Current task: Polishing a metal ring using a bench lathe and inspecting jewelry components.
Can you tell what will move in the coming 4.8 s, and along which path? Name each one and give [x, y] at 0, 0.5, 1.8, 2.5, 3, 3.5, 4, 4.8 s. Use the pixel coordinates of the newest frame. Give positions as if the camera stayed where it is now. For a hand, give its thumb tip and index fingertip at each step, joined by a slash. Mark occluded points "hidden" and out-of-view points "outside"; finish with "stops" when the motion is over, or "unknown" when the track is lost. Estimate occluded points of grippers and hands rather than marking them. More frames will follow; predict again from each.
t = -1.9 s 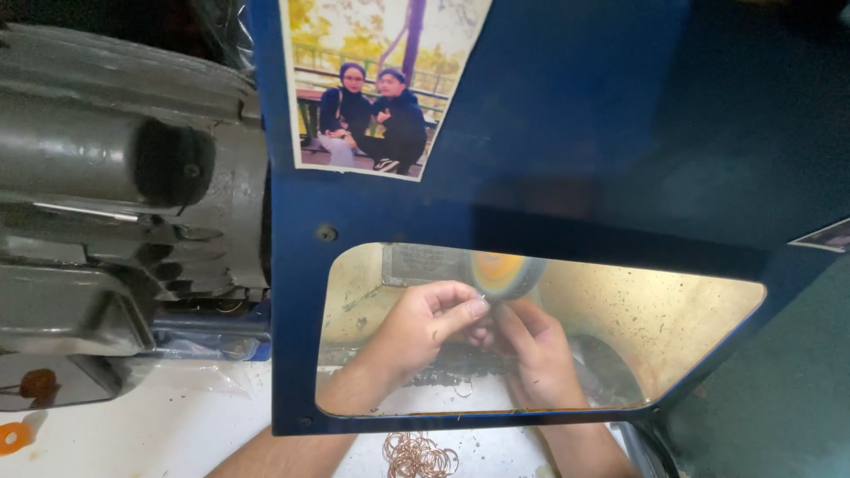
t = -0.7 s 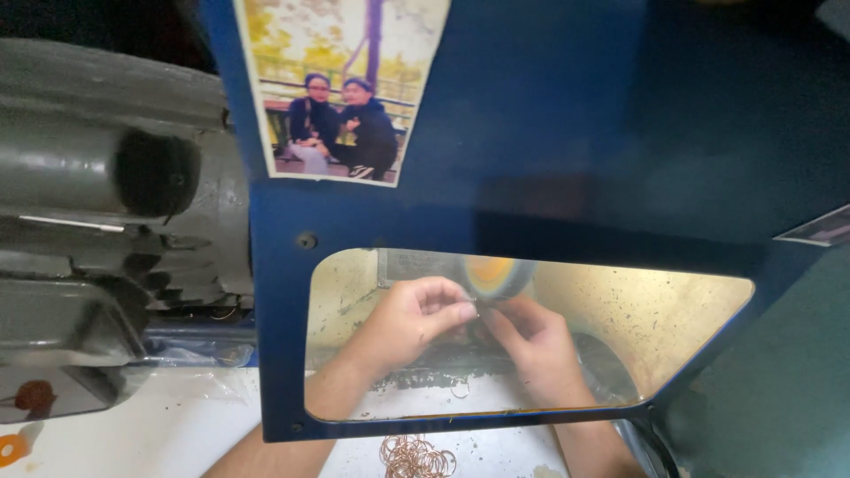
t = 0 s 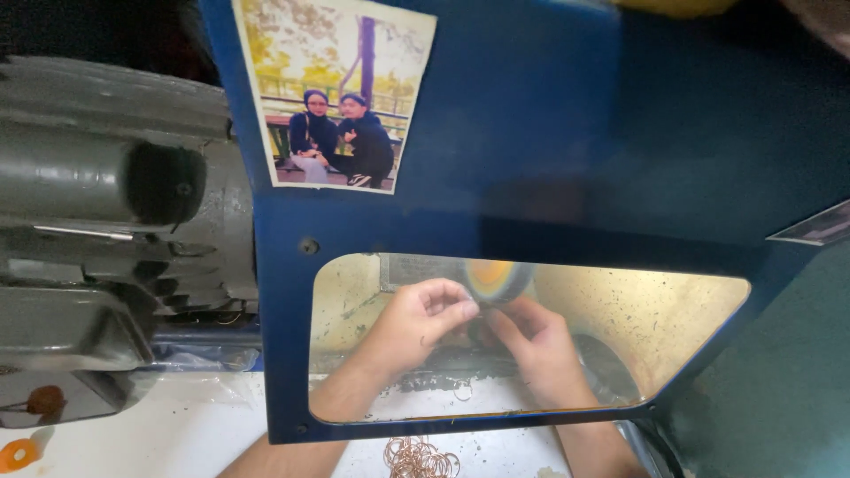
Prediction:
small metal ring: [479, 307] [480, 315] [481, 309] [488, 317] [473, 302] [476, 306] [477, 334] [473, 299]
left hand: [477, 307]/[478, 310] [476, 320]/[474, 325] [477, 310]/[479, 320] [488, 322]/[485, 336] [475, 309]/[478, 321] [477, 314]/[477, 327] [475, 338]/[469, 352] [475, 304]/[479, 317]
right hand: [488, 313]/[478, 306] [486, 317]/[480, 313] [487, 318]/[480, 307] [497, 328]/[491, 321] [482, 310]/[473, 304] [482, 315]/[471, 306] [486, 345]/[488, 329] [484, 308]/[473, 313]

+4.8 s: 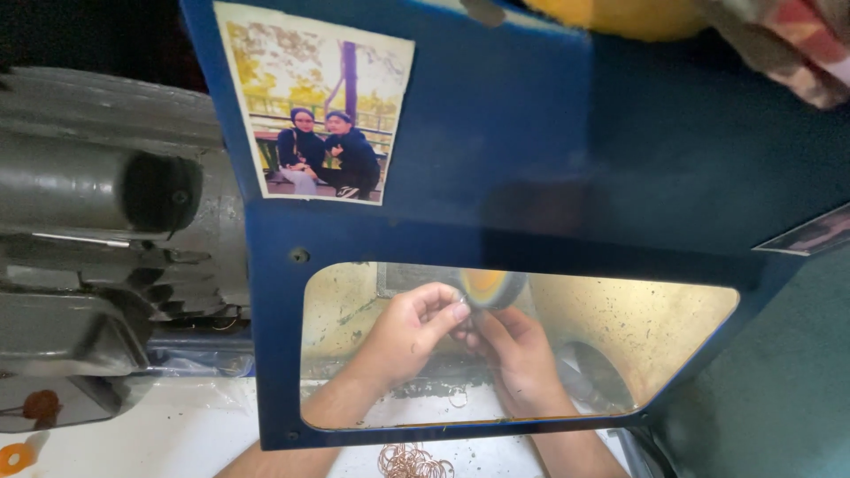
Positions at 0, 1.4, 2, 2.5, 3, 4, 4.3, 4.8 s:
small metal ring: [466, 304] [476, 315] [473, 314] [474, 320] [473, 320] [474, 313] [475, 323] [472, 316]
left hand: [468, 308]/[472, 321] [473, 318]/[469, 323] [471, 318]/[468, 317] [471, 323]/[469, 323] [474, 328]/[471, 316] [474, 313]/[469, 316] [472, 321]/[467, 315] [475, 322]/[470, 318]
right hand: [477, 312]/[467, 318] [481, 319]/[475, 317] [482, 318]/[473, 306] [482, 321]/[488, 335] [476, 319]/[474, 312] [477, 310]/[470, 301] [484, 326]/[483, 317] [481, 323]/[476, 314]

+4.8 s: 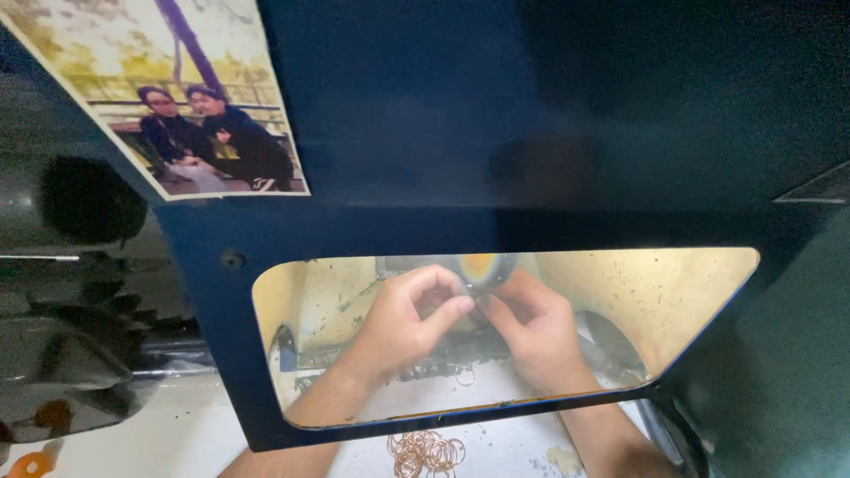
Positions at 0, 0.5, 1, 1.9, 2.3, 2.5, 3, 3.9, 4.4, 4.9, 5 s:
small metal ring: [473, 293] [469, 283] [473, 289] [481, 310] [483, 307] [483, 297] [472, 288] [475, 289] [487, 295] [486, 303] [484, 303]
right hand: [484, 299]/[478, 290] [477, 296]/[472, 289] [479, 294]/[473, 286] [485, 323]/[487, 318] [493, 311]/[488, 305] [490, 301]/[483, 301] [483, 289]/[477, 287] [481, 291]/[475, 297] [491, 299]/[490, 294] [492, 306]/[494, 309] [491, 303]/[497, 309]

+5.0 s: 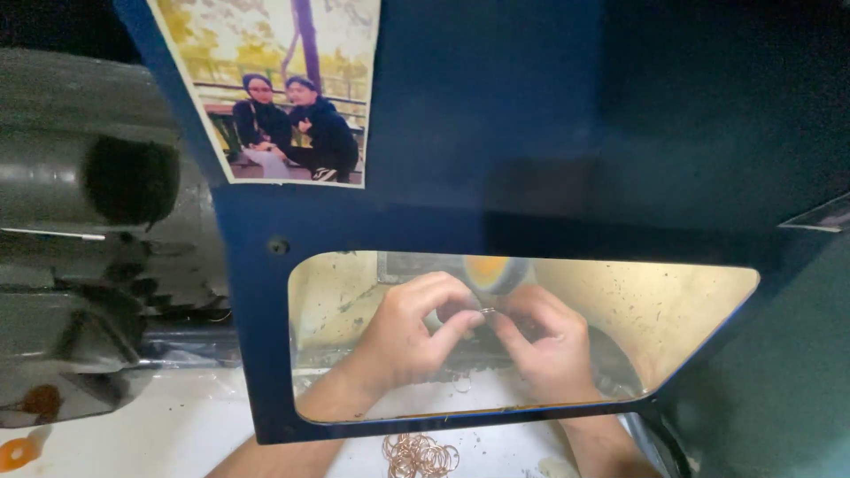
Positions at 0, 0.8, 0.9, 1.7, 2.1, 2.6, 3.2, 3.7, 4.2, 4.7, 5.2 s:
small metal ring: [486, 312] [479, 310] [478, 306] [480, 304] [474, 296] [476, 297] [476, 297] [476, 300] [473, 307] [477, 311] [479, 300]
left hand: [479, 313]/[471, 318] [473, 311]/[465, 314] [473, 309]/[470, 316] [472, 312]/[475, 311] [469, 299]/[477, 302] [471, 298]/[473, 305] [473, 296]/[474, 301] [468, 304]/[462, 309] [464, 295]/[463, 302] [474, 303]/[473, 316] [473, 301]/[476, 310]
right hand: [492, 313]/[497, 320] [486, 312]/[486, 301] [487, 310]/[484, 300] [483, 303]/[476, 291] [478, 293]/[469, 300] [480, 299]/[476, 316] [483, 300]/[473, 292] [483, 308]/[478, 295] [474, 321]/[475, 304] [479, 319]/[481, 307] [482, 305]/[481, 305]

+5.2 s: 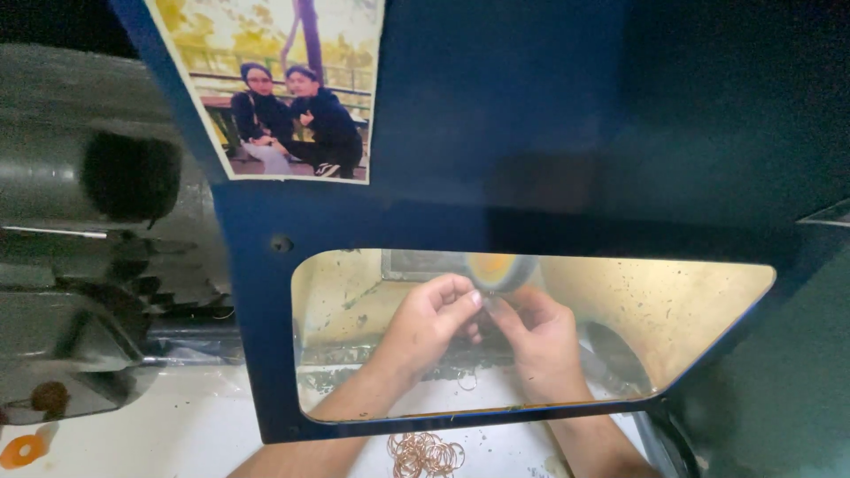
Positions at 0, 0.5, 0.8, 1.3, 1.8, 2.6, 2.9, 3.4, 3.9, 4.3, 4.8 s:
right hand: [488, 302]/[487, 302] [494, 310]/[494, 304] [488, 299]/[481, 292] [489, 314]/[489, 312] [484, 319]/[492, 318] [487, 314]/[495, 311] stops

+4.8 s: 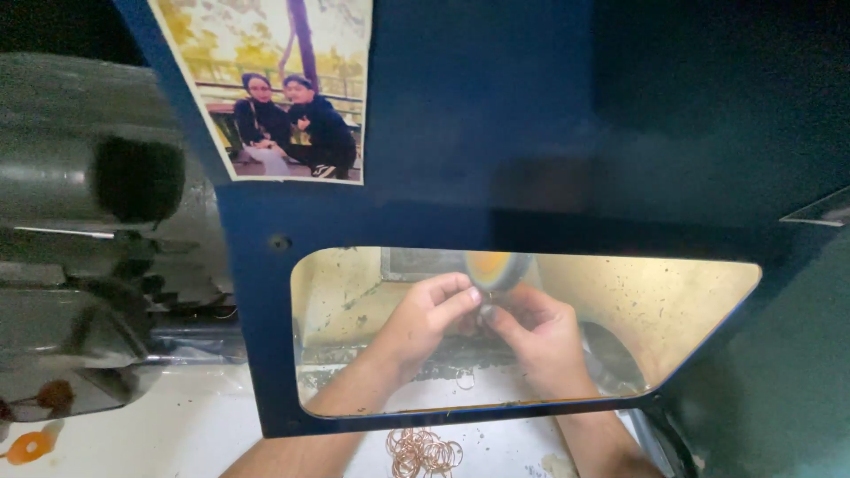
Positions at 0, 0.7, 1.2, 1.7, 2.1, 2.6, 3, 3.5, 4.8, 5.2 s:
small metal ring: [485, 303] [482, 303] [479, 299] [484, 308] [480, 297] [484, 324] [489, 348] hidden [466, 383] [466, 383]
small metal ring: hidden hidden hidden hidden hidden hidden hidden [446, 453] [471, 306] [475, 302]
left hand: [482, 294]/[483, 311] [480, 302]/[475, 317] [476, 295]/[481, 309] [482, 299]/[486, 312] [477, 295]/[484, 312] [466, 293]/[470, 287] [454, 293]/[456, 283] [454, 296]/[459, 292] [479, 321]/[472, 295] [466, 309]/[470, 300]
right hand: [485, 310]/[481, 298] [484, 312]/[488, 287] [483, 303]/[481, 286] [480, 328]/[479, 308] [485, 302]/[482, 293] [491, 329]/[495, 316] [500, 345]/[486, 344] [457, 463]/[448, 455] [481, 295]/[479, 293] [483, 309]/[479, 296]

